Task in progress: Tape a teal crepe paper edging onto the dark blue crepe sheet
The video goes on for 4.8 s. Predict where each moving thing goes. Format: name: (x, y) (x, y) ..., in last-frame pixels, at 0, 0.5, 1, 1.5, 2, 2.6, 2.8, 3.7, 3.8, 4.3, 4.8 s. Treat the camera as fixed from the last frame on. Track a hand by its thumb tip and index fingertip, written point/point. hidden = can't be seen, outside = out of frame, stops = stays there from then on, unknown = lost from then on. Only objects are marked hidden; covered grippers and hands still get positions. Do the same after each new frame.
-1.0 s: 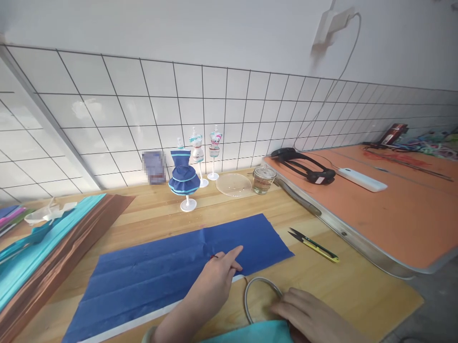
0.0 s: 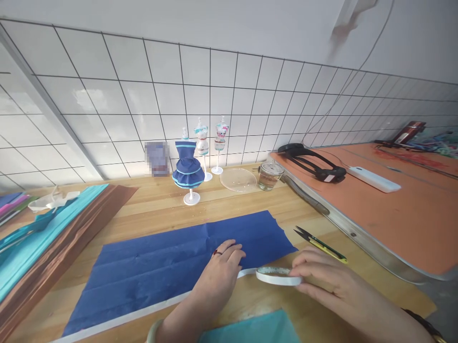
white tape roll: (278, 276) (271, 265) (269, 263) (268, 263) (270, 261) (275, 262) (276, 264) (275, 259) (275, 260) (277, 261) (281, 264)
left hand: (235, 265)/(245, 258) (240, 270)/(245, 271) (241, 272)/(247, 270) (245, 281)/(256, 274) (248, 286)/(259, 270) (252, 287)/(256, 262) (250, 270)/(253, 254) (247, 271)/(255, 271) (247, 271)/(256, 271) (246, 264)/(258, 268) (248, 246)/(250, 234)
right hand: (297, 285)/(294, 287) (286, 268)/(279, 272) (282, 262)/(276, 270) (282, 262)/(277, 271) (282, 261)/(276, 268) (290, 263)/(284, 270) (290, 265)/(286, 272) (287, 260)/(279, 264) (286, 260)/(278, 263) (291, 262)/(286, 270) (296, 266)/(290, 273)

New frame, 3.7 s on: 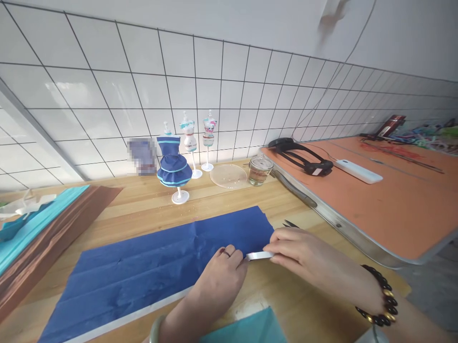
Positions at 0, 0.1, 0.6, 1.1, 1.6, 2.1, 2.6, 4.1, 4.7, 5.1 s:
white tape roll: (263, 255) (263, 256) (265, 257) (269, 260) (270, 259) (268, 256) (267, 254) (265, 248) (270, 247) (267, 245)
left hand: (236, 268)/(244, 268) (235, 268)/(245, 268) (234, 262)/(246, 264) (237, 243)/(239, 231) (244, 249)/(249, 248) (252, 265)/(249, 268) (248, 260)/(250, 267) (250, 264)/(247, 268) (251, 264)/(250, 265) (250, 263)/(250, 265)
right hand: (273, 256)/(266, 260) (272, 256)/(265, 260) (277, 258)/(272, 266) (282, 262)/(276, 269) (283, 261)/(277, 268) (279, 257)/(277, 266) (275, 252)/(276, 263) (266, 244)/(261, 252) (273, 247)/(267, 250) (264, 243)/(264, 250)

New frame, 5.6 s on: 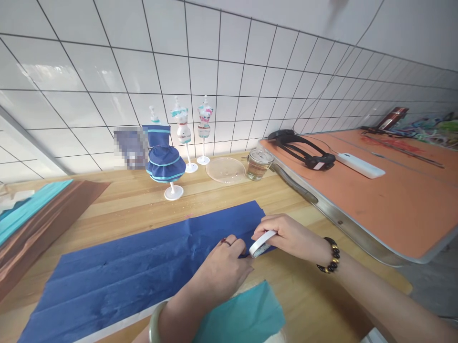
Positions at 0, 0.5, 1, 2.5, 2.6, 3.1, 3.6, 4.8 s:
white tape roll: (263, 244) (266, 239) (270, 237) (282, 233) (283, 233) (292, 233) (298, 237) (305, 240)
left hand: (249, 266)/(247, 267) (248, 265)/(250, 264) (258, 274)/(255, 259) (269, 278)/(268, 250) (270, 279)/(268, 250) (270, 278)/(270, 250) (270, 279)/(269, 246) (272, 280)/(273, 248)
right hand: (259, 235)/(256, 244) (258, 222)/(267, 237) (263, 218)/(269, 231) (273, 214)/(279, 224) (274, 214)/(280, 224) (284, 213)/(287, 222) (288, 214)/(288, 221) (295, 218)/(299, 224)

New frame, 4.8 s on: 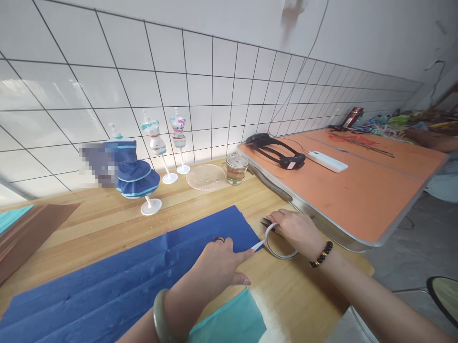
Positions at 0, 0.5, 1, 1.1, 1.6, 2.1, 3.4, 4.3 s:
teal crepe paper strip: (229, 321) (229, 321) (229, 321) (229, 321) (229, 321) (229, 321) (48, 303) (48, 308)
white tape roll: (281, 240) (284, 237) (285, 240) (284, 239) (292, 241) (291, 252) (285, 268) (289, 238)
left hand: (251, 286)/(252, 252) (252, 290)/(249, 248) (246, 242)/(255, 242) (244, 242)/(257, 241) (247, 243)/(258, 240) (247, 243)/(257, 240) (246, 243)/(257, 240) (247, 242)/(256, 236)
right hand: (271, 219)/(276, 225) (274, 217)/(276, 224) (277, 230)/(270, 230) (277, 235)/(272, 233) (282, 243)/(279, 246) (283, 253)/(277, 256) (287, 286)/(274, 283) (280, 237)/(283, 245)

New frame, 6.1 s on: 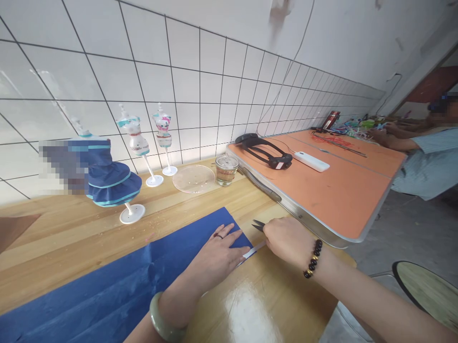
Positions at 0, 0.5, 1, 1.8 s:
left hand: (244, 257)/(249, 251) (246, 261)/(253, 253) (255, 271)/(259, 252) (234, 264)/(230, 235)
right hand: (272, 235)/(273, 242) (258, 235)/(263, 233) (273, 236)/(273, 243) (270, 283)/(266, 258)

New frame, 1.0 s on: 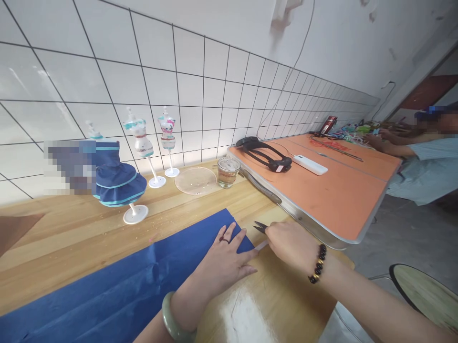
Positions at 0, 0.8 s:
left hand: (257, 271)/(261, 252) (237, 263)/(232, 236)
right hand: (274, 237)/(274, 244) (271, 282)/(268, 258)

